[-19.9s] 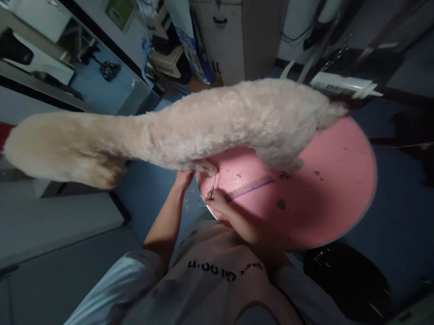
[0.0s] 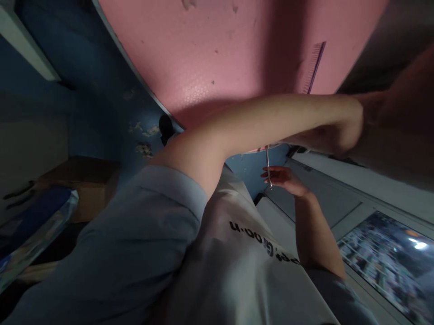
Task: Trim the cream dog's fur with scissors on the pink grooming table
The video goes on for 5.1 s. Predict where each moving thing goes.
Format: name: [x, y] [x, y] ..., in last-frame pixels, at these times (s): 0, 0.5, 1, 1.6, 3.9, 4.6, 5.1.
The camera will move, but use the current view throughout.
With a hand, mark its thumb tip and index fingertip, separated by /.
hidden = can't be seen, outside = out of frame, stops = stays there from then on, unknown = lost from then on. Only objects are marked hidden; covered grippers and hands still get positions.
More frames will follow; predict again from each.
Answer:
metal grooming scissors: [269, 168] [242, 168] [235, 142] [223, 98] [258, 163] [239, 175] [229, 188]
right hand: [265, 182]/[262, 171] [235, 166]/[232, 174] unknown

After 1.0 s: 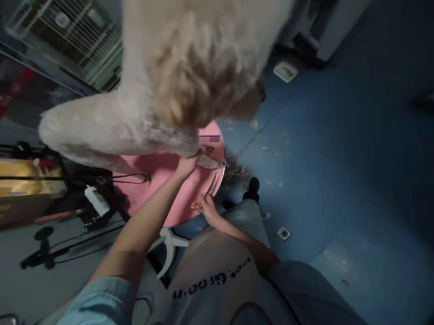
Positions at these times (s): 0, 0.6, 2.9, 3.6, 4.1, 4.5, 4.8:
metal grooming scissors: [225, 183] [197, 184] [252, 164] [253, 191] [261, 207] [250, 211] [250, 206]
cream dog: [153, 104] [123, 108] hidden [153, 140] [150, 136] [143, 138] [144, 139]

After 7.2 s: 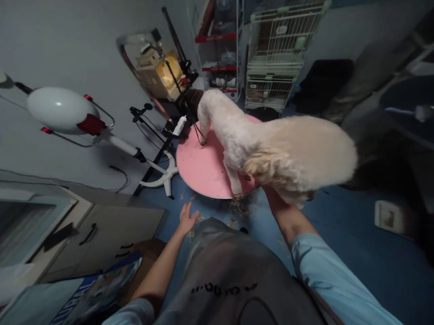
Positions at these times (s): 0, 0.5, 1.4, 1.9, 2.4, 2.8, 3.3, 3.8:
metal grooming scissors: hidden [255, 213] [249, 197] [251, 194] [253, 190] [247, 186] [248, 180] [250, 184]
cream dog: [248, 144] [257, 151] [235, 125] [232, 126] [230, 125] [232, 126] [234, 126] [236, 126]
left hand: [197, 212]/[191, 203] [237, 169]/[235, 169] [214, 173]/[220, 170] [211, 187]/[214, 182] stops

